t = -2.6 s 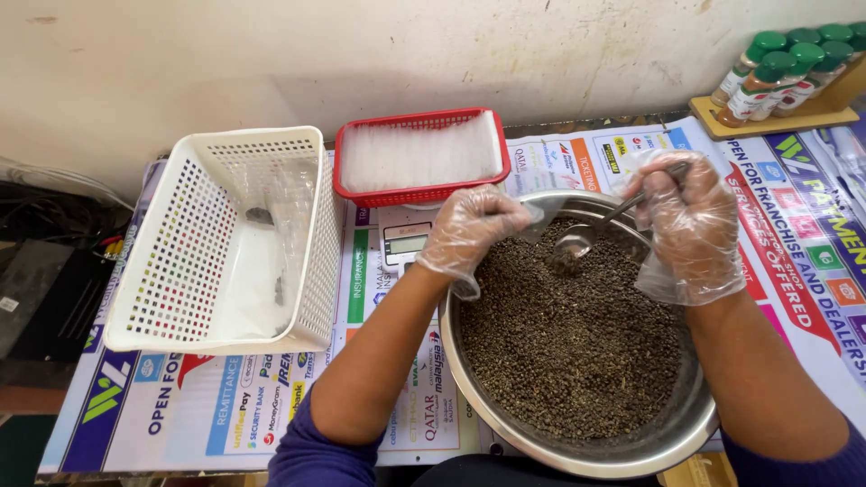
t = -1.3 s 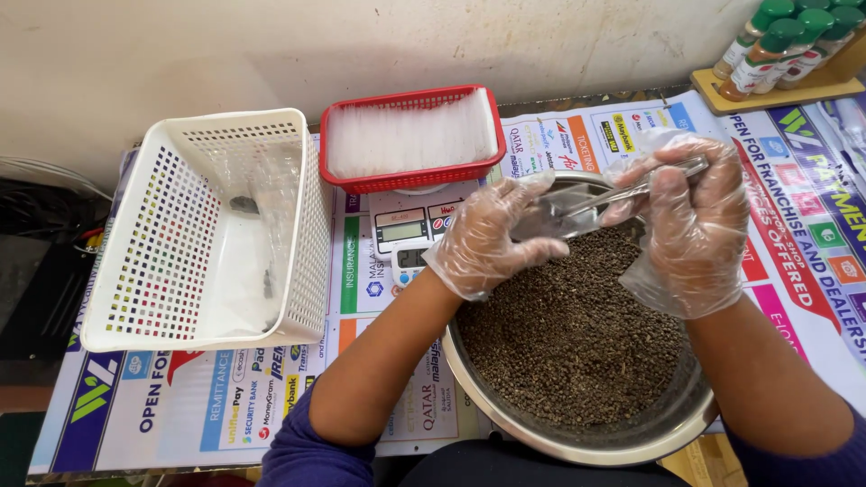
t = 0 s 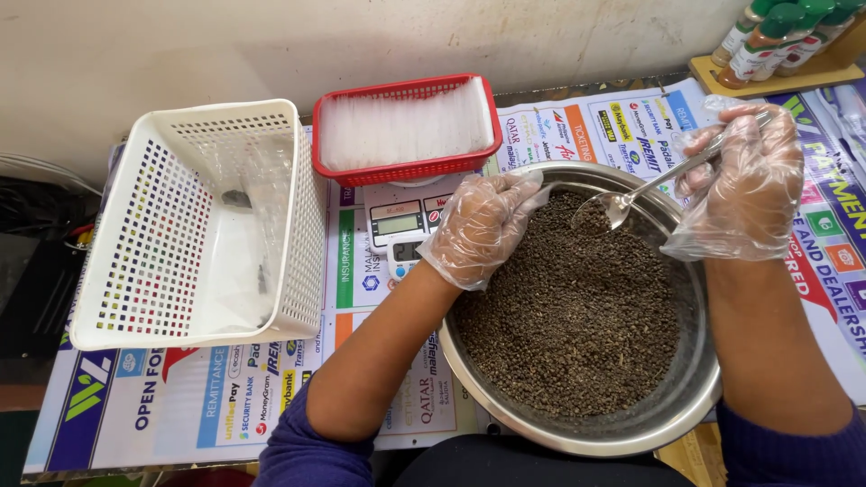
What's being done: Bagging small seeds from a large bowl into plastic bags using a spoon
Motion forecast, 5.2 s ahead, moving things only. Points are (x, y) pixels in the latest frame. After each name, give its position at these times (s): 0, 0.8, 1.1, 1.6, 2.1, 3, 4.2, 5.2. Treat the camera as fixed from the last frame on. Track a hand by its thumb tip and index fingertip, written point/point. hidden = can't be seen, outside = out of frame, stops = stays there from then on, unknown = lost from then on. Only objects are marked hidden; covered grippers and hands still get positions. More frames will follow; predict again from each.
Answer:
metal spoon: (670, 174) (684, 172) (681, 167) (663, 175) (664, 194) (627, 203) (669, 188) (658, 184)
small clear plastic bag: (539, 198) (550, 214) (553, 225) (550, 231) (580, 248) (560, 260) (548, 226) (531, 198)
left hand: (541, 196)/(552, 181) (545, 227)/(539, 221) (547, 237)/(547, 233) (558, 231)/(556, 249) (589, 249)/(566, 273) (558, 218)/(557, 248) (532, 250)/(562, 176) (532, 208)/(530, 207)
right hand: (744, 122)/(733, 117) (795, 116)/(768, 118) (794, 121)/(768, 118) (742, 120)/(729, 125) (745, 123)/(730, 127) (685, 146)/(678, 145) (771, 146)/(760, 143) (741, 121)/(719, 133)

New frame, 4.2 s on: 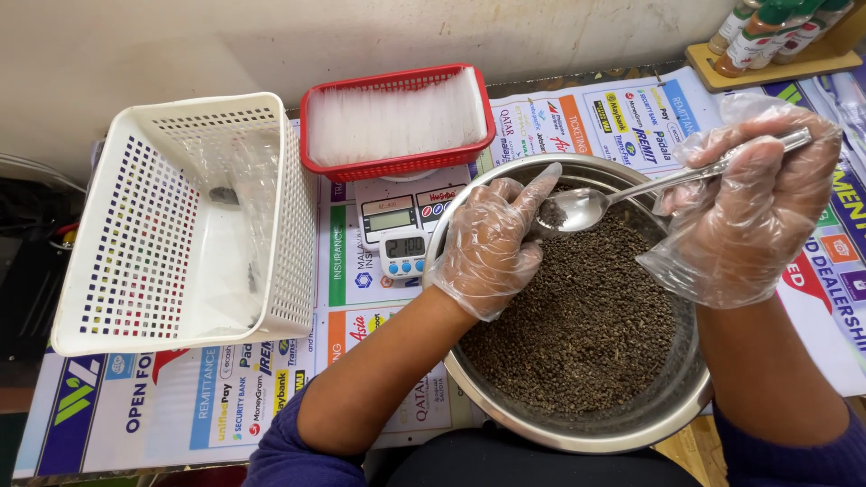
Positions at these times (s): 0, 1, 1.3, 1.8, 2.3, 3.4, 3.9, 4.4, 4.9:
metal spoon: (663, 183) (652, 178) (642, 183) (634, 189) (622, 195) (624, 201) stops
small clear plastic bag: (541, 221) (523, 193) (509, 191) (460, 213) (183, 193) (217, 187) stops
left hand: (525, 246)/(555, 170) (524, 203)/(522, 202) (506, 183)/(520, 184) (451, 196)/(453, 157) (137, 165)/(155, 188) (184, 127)/(181, 144) (408, 120)/(417, 115) (389, 110)/(383, 109) (353, 109)/(359, 108)
right hand: (768, 139)/(756, 135) (737, 112)/(715, 124) (722, 117)/(701, 126) (695, 126)/(685, 135) (679, 123)/(668, 125) (672, 138)/(664, 142) (663, 142)/(659, 147) stops

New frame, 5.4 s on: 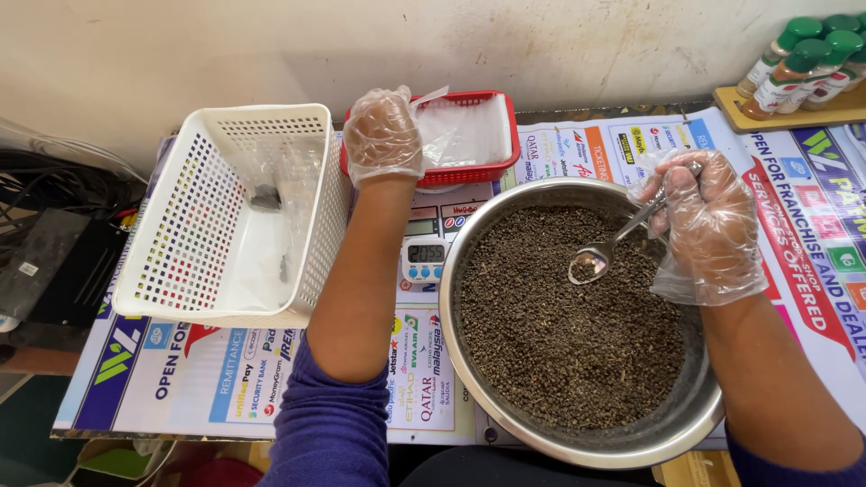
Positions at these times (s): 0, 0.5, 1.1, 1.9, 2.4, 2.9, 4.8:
metal spoon: (632, 223) (652, 196) (675, 139) (612, 169) (635, 171) (645, 184) (580, 204)
small clear plastic bag: (425, 111) (503, 210) (538, 220) (560, 217) (550, 207) (553, 210) (469, 195)
left hand: (401, 91)/(401, 113) (511, 201)/(500, 196) (526, 228)/(522, 226) (559, 249)/(547, 174) (558, 242)/(545, 191) (556, 242)/(544, 188) (451, 187)/(460, 176)
right hand: (673, 166)/(667, 174) (734, 150)/(721, 162) (809, 102)/(765, 91) (676, 114)/(666, 119) (723, 84)/(701, 105) (690, 116)/(685, 121) (588, 154)/(580, 180)

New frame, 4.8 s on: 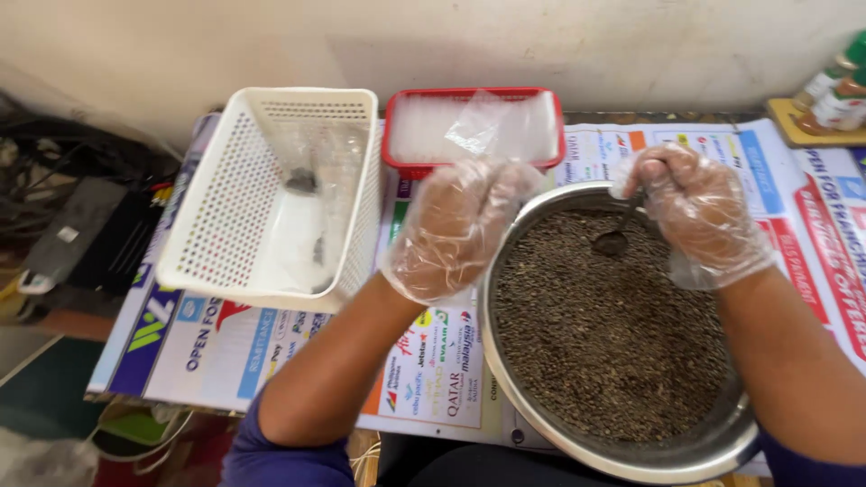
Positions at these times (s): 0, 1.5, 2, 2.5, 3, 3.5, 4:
metal spoon: (629, 212) (628, 215) (634, 213) (633, 213) (657, 215) (711, 179) (707, 180)
small clear plastic bag: (521, 196) (302, 170) stops
small clear plastic bag: (478, 124) (478, 124) (487, 120) (519, 119) (583, 201) (580, 214) (612, 223)
left hand: (507, 187)/(518, 176) (283, 98)/(280, 94) (500, 126)/(473, 108) (517, 136)/(517, 144) (557, 207)/(551, 198) (556, 227)/(556, 222) (593, 218)/(591, 243)
right hand: (644, 161)/(631, 188) (643, 168)/(633, 194) (649, 167)/(637, 184) (645, 170)/(630, 180) (696, 149)/(688, 154) (813, 133)/(794, 127) (812, 124)/(786, 132)

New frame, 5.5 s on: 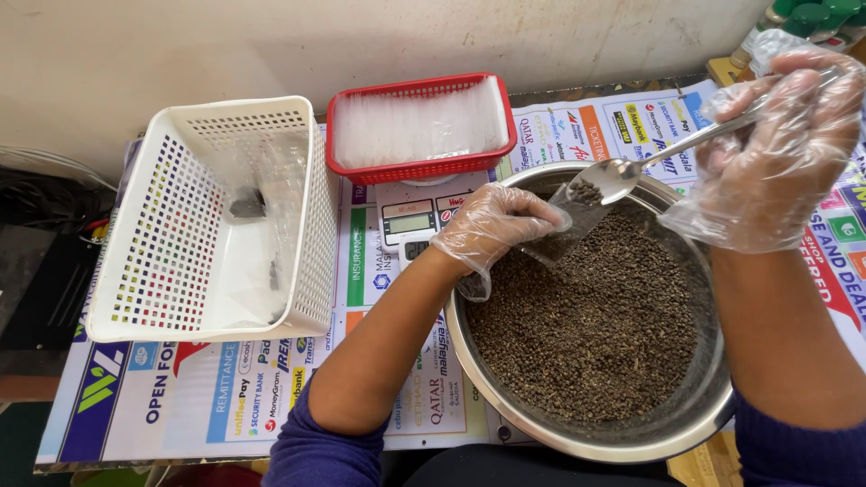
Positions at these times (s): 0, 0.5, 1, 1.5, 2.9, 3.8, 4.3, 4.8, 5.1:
metal spoon: (690, 141) (629, 169) (603, 190) (599, 189) (601, 191) (601, 189) (605, 181) (711, 130) (708, 144)
small clear plastic bag: (566, 223) (548, 221) (535, 216) (357, 202) (240, 202) stops
small clear plastic bag: hidden hidden hidden hidden hidden (454, 116) (524, 202) (541, 190) (549, 189)
left hand: (549, 230)/(559, 224) (549, 218)/(569, 202) (542, 211)/(551, 200) (382, 169)/(365, 181) (238, 95)/(256, 122) (426, 131)/(422, 114) (528, 188)/(537, 180) (535, 205)/(529, 198) (540, 207)/(534, 203)
right hand: (793, 88)/(772, 77) (665, 104)/(652, 115) (608, 150)/(598, 152) (602, 153)/(595, 155) (605, 156)/(599, 162) (604, 151)/(599, 154) (612, 141)/(601, 143) (839, 91)/(796, 100) (863, 90)/(814, 100)

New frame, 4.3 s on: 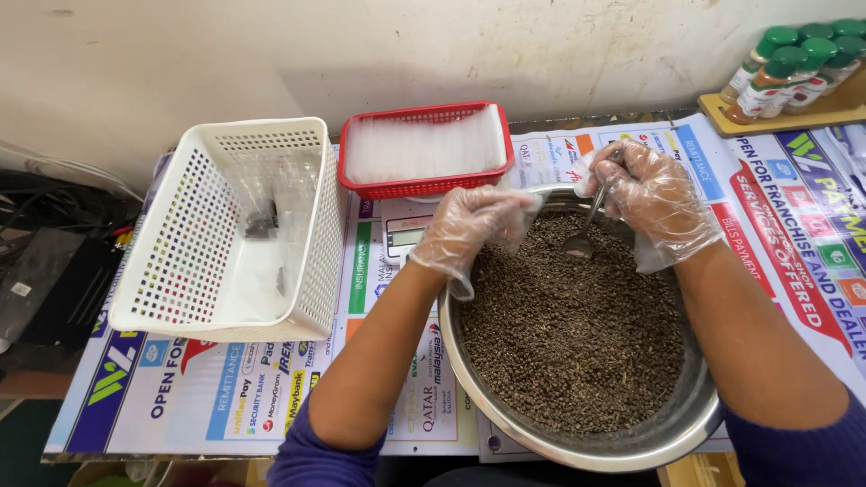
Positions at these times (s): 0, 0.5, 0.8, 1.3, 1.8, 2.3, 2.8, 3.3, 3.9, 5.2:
metal spoon: (595, 203) (677, 154) (675, 166) (621, 184) (603, 184) (607, 182) (603, 184) (604, 185) (605, 186) (630, 173)
small clear plastic bag: (518, 219) (533, 208) (542, 208) (549, 216) (550, 216) (551, 214) (549, 217) (549, 215) (547, 218) (541, 211)
left hand: (521, 206)/(530, 200) (528, 221)/(523, 215) (532, 224)/(527, 221) (529, 213)/(541, 231) (556, 246)/(533, 186) (541, 244)/(534, 186) (536, 247)/(535, 190) (536, 244)/(534, 189) stops
right hand: (601, 167)/(591, 168) (780, 121)/(749, 129) (799, 121)/(763, 129) (698, 140)/(675, 149) (664, 139)/(663, 143) (672, 134)/(667, 138) (660, 137)/(656, 140) (664, 135)/(659, 140) (669, 133)/(663, 140) (723, 123)/(701, 134)

